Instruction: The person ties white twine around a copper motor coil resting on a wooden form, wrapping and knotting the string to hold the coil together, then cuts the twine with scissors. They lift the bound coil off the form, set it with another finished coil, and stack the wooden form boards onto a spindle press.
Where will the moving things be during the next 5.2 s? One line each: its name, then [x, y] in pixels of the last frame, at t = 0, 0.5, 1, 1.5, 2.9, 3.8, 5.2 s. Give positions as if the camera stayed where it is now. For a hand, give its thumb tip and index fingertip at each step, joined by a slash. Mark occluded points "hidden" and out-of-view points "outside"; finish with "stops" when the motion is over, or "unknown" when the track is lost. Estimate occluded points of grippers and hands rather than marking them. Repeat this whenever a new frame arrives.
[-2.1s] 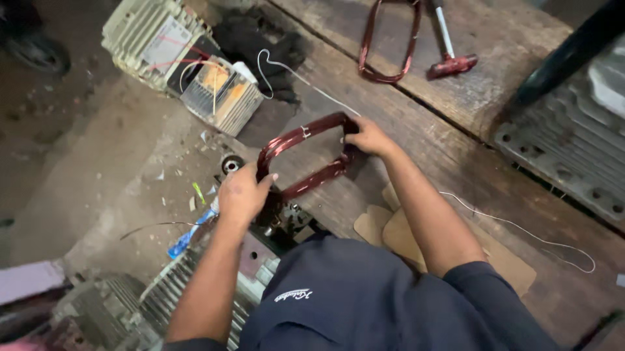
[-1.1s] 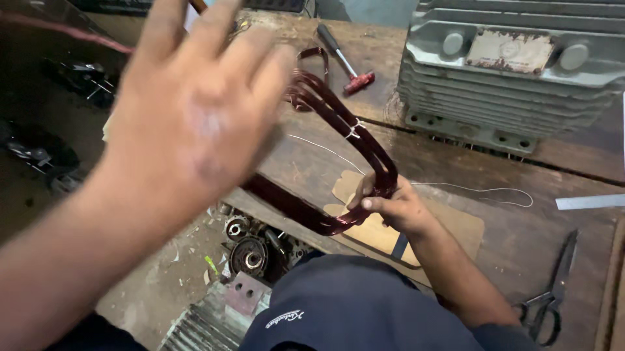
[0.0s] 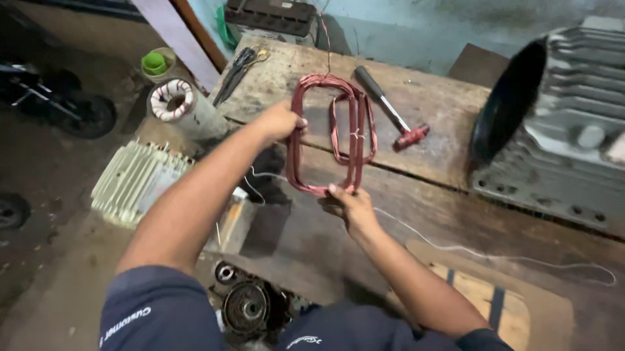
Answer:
thick copper wire coil: [326, 135] [279, 86] [274, 89] [276, 91] [280, 105] stops
thin copper wire coil: [353, 129] [353, 129] [353, 129] [355, 134] [329, 116] stops
red-headed hammer: [393, 112] [393, 112] [393, 112] [393, 112] [397, 117] [404, 134] [404, 134]
left hand: [312, 119]/[314, 116] [280, 90]/[282, 96] [266, 87]/[256, 74] [272, 94]/[254, 75] [314, 133]/[304, 100] [448, 293]/[443, 209] [436, 171]/[439, 167]
right hand: [334, 188]/[333, 190] [282, 126]/[280, 134] [268, 132]/[270, 141] [358, 181]/[362, 152] [393, 152]/[405, 133] [462, 205]/[427, 187] [429, 215]/[447, 184]

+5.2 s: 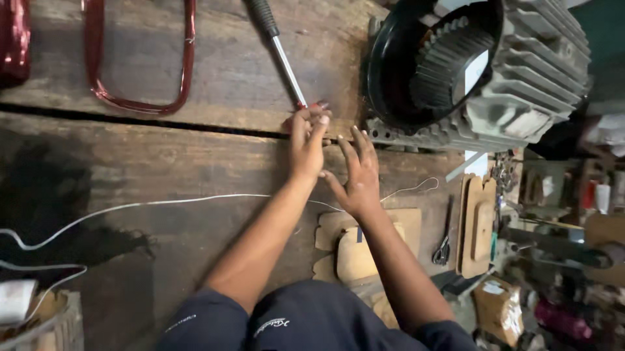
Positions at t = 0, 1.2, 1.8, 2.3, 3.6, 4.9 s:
form board with black-taped block: [369, 252] [369, 252] [382, 254] [384, 255] [464, 282] [464, 282]
form board with blue-lettered block: [478, 226] [478, 226] [478, 226] [478, 226] [478, 226] [454, 228]
left hand: [322, 118]/[320, 110] [330, 200]/[320, 188] [338, 275]/[327, 243] [330, 272]/[309, 243] [386, 251]/[383, 212] [446, 185]/[441, 167]
right hand: [324, 175]/[343, 140] [344, 208]/[349, 199] [394, 241]/[400, 221] [374, 254]/[382, 223] [439, 254]/[454, 247] [446, 263]/[456, 257]

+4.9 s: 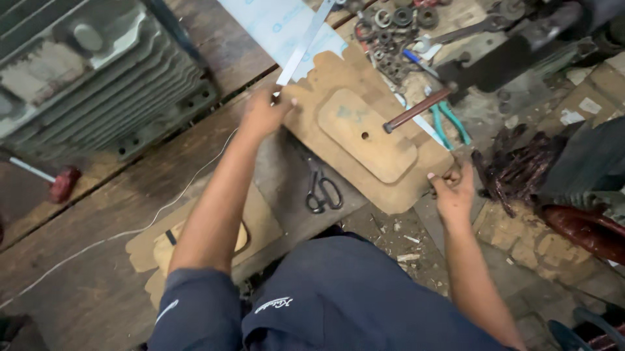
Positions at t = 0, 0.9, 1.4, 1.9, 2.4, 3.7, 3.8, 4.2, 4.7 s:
form board with blue-lettered block: [365, 135] [186, 267] [185, 270] [210, 272] [196, 243] [198, 244] [200, 243] [190, 248] [190, 248]
left hand: [295, 101]/[281, 86] [176, 310]/[143, 335] [179, 309]/[147, 327] [188, 323]/[170, 328] [170, 299]/[154, 295] [178, 295]/[164, 292] [178, 293]/[165, 291] [153, 285]/[130, 286] [333, 123]/[321, 93]
right hand: [431, 177]/[451, 155] [250, 215]/[243, 162] [252, 221]/[248, 170] [285, 223]/[280, 182] [271, 191]/[265, 156] [267, 195]/[266, 159] [267, 195]/[264, 160] [272, 204]/[277, 164] [418, 172]/[425, 167]

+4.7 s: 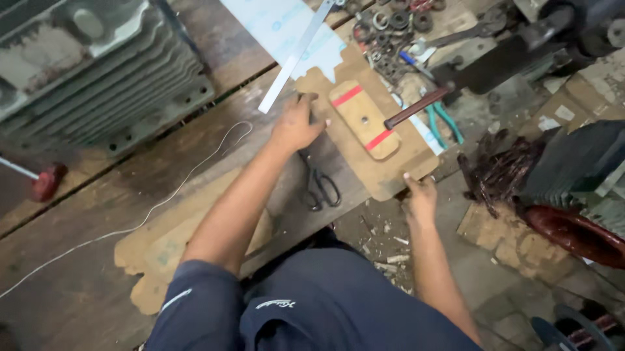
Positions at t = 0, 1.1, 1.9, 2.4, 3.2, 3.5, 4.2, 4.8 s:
form board with red-taped block: [365, 121] [359, 154] [172, 270] [142, 240] [172, 241] [183, 248] stops
left hand: [327, 121]/[315, 92] [303, 120]/[289, 112] [148, 319]/[107, 323] [109, 282]/[44, 275] [152, 281]/[92, 271] [163, 287]/[112, 274] stops
right hand: [408, 171]/[414, 166] [437, 193]/[440, 174] [229, 220]/[241, 173] [211, 202]/[225, 151] [231, 210]/[248, 159] [251, 221]/[267, 172] [266, 222]/[286, 173] [260, 221]/[278, 171]

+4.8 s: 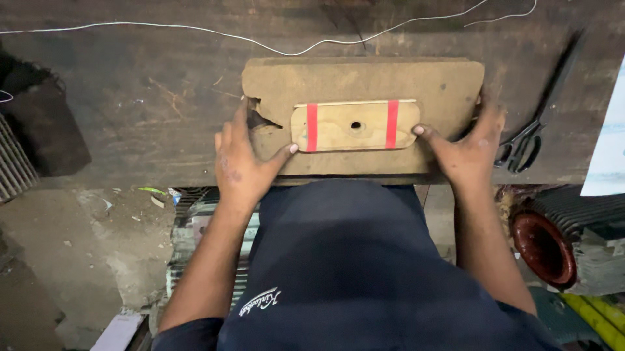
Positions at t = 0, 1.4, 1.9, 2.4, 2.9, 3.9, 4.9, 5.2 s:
form board with red-taped block: [355, 126] [353, 102] [352, 100] [335, 147] [336, 158] outside outside outside
left hand: [294, 150]/[242, 98] [346, 155]/[280, 169] [347, 147]/[296, 156] [339, 164]/[312, 169] [343, 170]/[314, 174] [581, 234]/[590, 171] [621, 278]/outside outside
right hand: [418, 132]/[490, 91] [358, 87]/[338, 29] [343, 96]/[334, 30] [338, 145]/[319, 88] [344, 159]/[320, 95] [624, 229]/outside outside outside

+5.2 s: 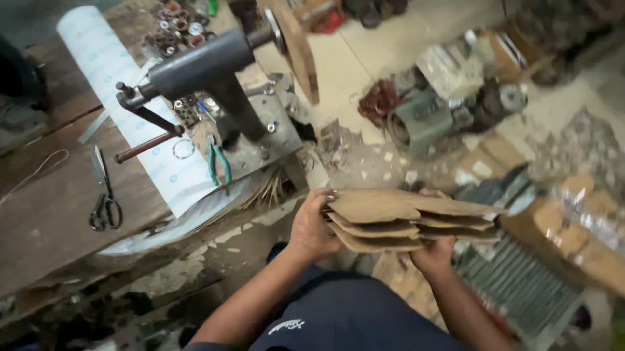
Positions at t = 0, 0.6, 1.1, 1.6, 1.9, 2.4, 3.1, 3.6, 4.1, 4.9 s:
form board with black-taped block: [405, 207] [407, 72] [358, 17] [323, 28] [297, 30] [296, 31] [269, 30] [228, 44] [223, 48] [186, 36]
form board with blue-lettered block: [405, 229] [406, 138] [383, 92] [343, 28] [312, 30] [310, 30] [284, 29] [241, 43] [235, 47] [202, 39]
form board with red-taped block: [395, 244] [409, 146] [393, 91] [359, 33] [329, 32] [325, 28] [303, 25] [267, 35] [263, 40] [253, 44]
winding spindle with wooden backing plate: [291, 44] [291, 44] [291, 44] [291, 44] [291, 44] [291, 44] [291, 44] [227, 34] [222, 40] [185, 60]
left hand: [354, 227]/[332, 195] [375, 89]/[351, 73] [337, 23]/[307, 38] [327, 43]/[308, 58] [326, 52]/[315, 61] [318, 38]/[298, 60] [305, 37]/[290, 50] [281, 55]/[261, 78] [279, 58]/[261, 94] [285, 55]/[260, 83]
right hand: [444, 214]/[432, 200] [449, 58]/[450, 45] outside outside outside outside outside outside outside [268, 36]/outside

